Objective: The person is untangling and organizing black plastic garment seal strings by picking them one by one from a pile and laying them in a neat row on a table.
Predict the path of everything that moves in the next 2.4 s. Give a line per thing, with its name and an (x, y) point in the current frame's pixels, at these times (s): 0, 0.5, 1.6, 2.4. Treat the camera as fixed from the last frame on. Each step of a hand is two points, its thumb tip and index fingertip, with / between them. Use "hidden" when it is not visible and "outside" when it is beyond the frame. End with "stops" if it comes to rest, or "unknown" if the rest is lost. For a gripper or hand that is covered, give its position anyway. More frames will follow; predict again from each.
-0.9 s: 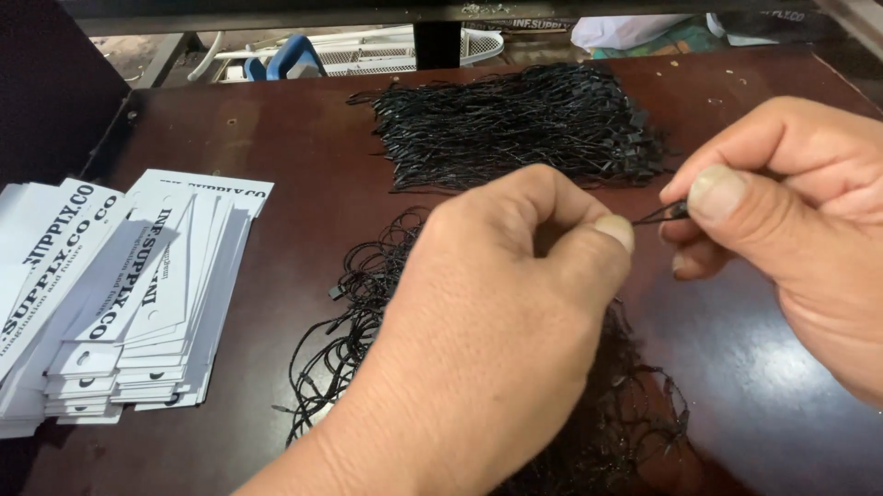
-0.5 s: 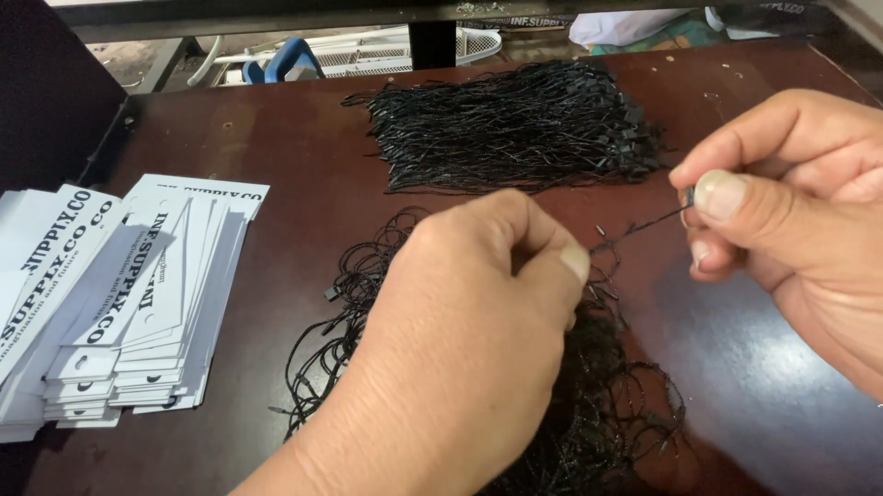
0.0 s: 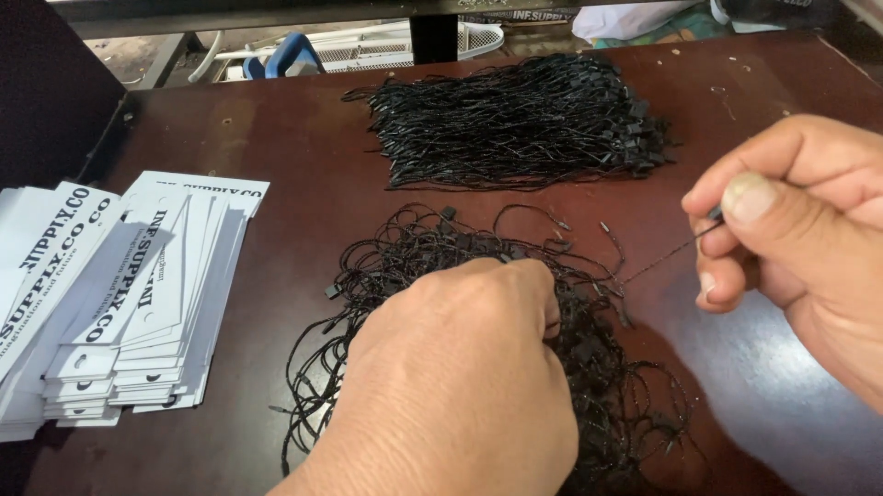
black plastic garment seal string: (660, 260) (661, 273) (524, 95) (503, 74)
left hand: (517, 361)/(536, 343) (627, 300)/(637, 334) (371, 107)/(375, 132) (387, 92)/(393, 96)
right hand: (729, 185)/(696, 204) (682, 241)/(675, 228) (667, 62)/(661, 59) (612, 58)/(595, 60)

